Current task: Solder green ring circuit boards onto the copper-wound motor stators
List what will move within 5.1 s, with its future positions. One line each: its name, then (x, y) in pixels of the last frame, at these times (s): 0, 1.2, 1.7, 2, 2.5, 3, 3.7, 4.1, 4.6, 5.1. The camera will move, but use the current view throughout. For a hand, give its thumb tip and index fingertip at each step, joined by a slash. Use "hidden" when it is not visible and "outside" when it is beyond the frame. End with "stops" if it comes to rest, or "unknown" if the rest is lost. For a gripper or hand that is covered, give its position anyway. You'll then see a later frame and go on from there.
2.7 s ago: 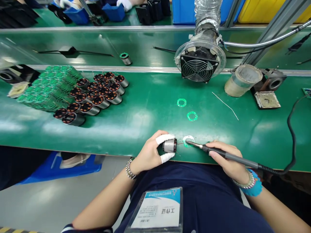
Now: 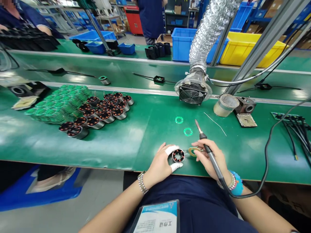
soldering iron: (210, 154) (188, 152) (195, 155) (194, 154) (191, 155) (190, 155) (190, 154) (186, 155) (186, 157) (202, 162)
green ring circuit board: (194, 151) (178, 155) (179, 155) (178, 155) (179, 155) (178, 155) (178, 156) (176, 156) (176, 156) (179, 155)
left hand: (181, 164)/(181, 149) (180, 163)/(175, 150) (179, 164)/(179, 155) (179, 163)/(179, 155) (170, 160)/(172, 154) (171, 157)/(172, 154) (178, 157)/(174, 156) (175, 154)/(173, 155) (175, 154)/(174, 155) (174, 154)/(172, 156)
right hand: (197, 152)/(198, 143) (176, 164)/(175, 148) (181, 162)/(182, 147) (180, 161)/(182, 145) (180, 162)/(178, 148) (179, 162)/(178, 148) (180, 155)/(177, 147) (179, 152)/(174, 146) (178, 154)/(173, 148) (191, 160)/(185, 153)

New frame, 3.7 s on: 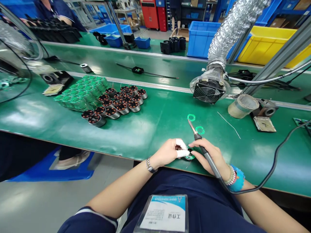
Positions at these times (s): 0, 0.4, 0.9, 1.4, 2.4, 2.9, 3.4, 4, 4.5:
soldering iron: (205, 153) (200, 153) (201, 155) (219, 163) (211, 156) (204, 157) (200, 158) (215, 162) (223, 170)
left hand: (191, 154)/(187, 154) (188, 152)/(186, 152) (188, 151)/(187, 153) (186, 151)/(184, 153) (186, 150)/(184, 151) (184, 158)/(184, 156) (190, 155)/(187, 155) (188, 154)/(186, 155) (187, 154)/(185, 154)
right hand: (194, 153)/(191, 145) (193, 150)/(189, 144) (192, 152)/(188, 145) (206, 159)/(201, 151) (200, 157)/(195, 149) (193, 160)/(192, 147) (193, 153)/(187, 149) (204, 158)/(199, 152) (210, 167)/(203, 162)

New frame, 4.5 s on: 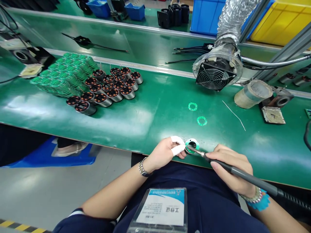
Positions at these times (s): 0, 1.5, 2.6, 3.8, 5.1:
soldering iron: (229, 168) (205, 152) (230, 178) (209, 153) (208, 156)
left hand: (187, 147)/(186, 147) (193, 152)/(189, 151) (187, 152)/(186, 151) (186, 151)/(184, 154) (185, 148)/(183, 154)
right hand: (213, 162)/(206, 158) (196, 147)/(191, 144) (215, 170)/(205, 166) (195, 154)/(196, 144) (195, 154)/(195, 145)

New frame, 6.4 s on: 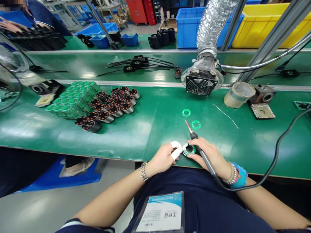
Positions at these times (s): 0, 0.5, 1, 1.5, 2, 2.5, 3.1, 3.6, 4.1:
left hand: (182, 150)/(181, 156) (177, 152)/(179, 152) (180, 151)/(182, 150) (188, 149)/(182, 150) (187, 144)/(184, 145) (182, 148)/(180, 155) (182, 146)/(180, 154) (183, 149)/(181, 150) (178, 158)/(184, 151)

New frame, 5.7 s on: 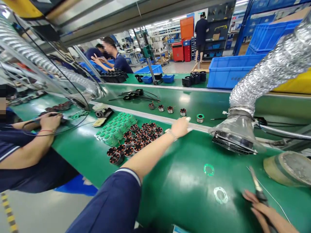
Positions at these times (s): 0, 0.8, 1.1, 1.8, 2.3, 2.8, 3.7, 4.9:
copper-wound motor stator: (159, 131) (192, 204) (194, 220) outside outside outside outside outside
green ring circuit board: (221, 195) outside outside outside outside outside outside outside
left hand: (191, 129)/(189, 119) (194, 227)/(192, 210) outside/(197, 211) outside outside outside outside outside/(208, 228)

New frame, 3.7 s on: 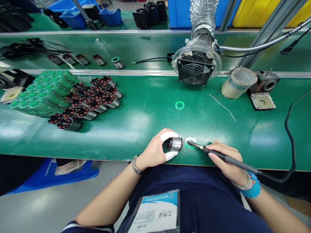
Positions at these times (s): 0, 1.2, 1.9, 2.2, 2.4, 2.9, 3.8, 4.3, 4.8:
soldering iron: (225, 159) (217, 145) (191, 144) (190, 142) (190, 143) (201, 148) (198, 150) (190, 150) (210, 154)
copper-wound motor stator: (174, 144) (180, 145) (175, 146) (176, 147) (176, 148) (180, 147) (181, 151) (177, 150) (180, 150)
green ring circuit board: (190, 143) (196, 143) (181, 142) (180, 144) (180, 144) (180, 145) (183, 147) stops
left hand: (177, 151)/(179, 139) (183, 154)/(182, 137) (184, 153)/(179, 138) (182, 152)/(176, 140) (182, 157)/(182, 146) (180, 154)/(182, 147) (176, 149)/(176, 149) (180, 149)/(177, 149) (177, 148)/(175, 148)
right hand: (210, 153)/(206, 150) (198, 149)/(201, 133) (178, 153)/(177, 135) (177, 156)/(174, 138) (177, 155)/(174, 138) (187, 154)/(185, 139) (185, 157)/(181, 142) (181, 146)/(173, 143) (195, 150)/(190, 147)

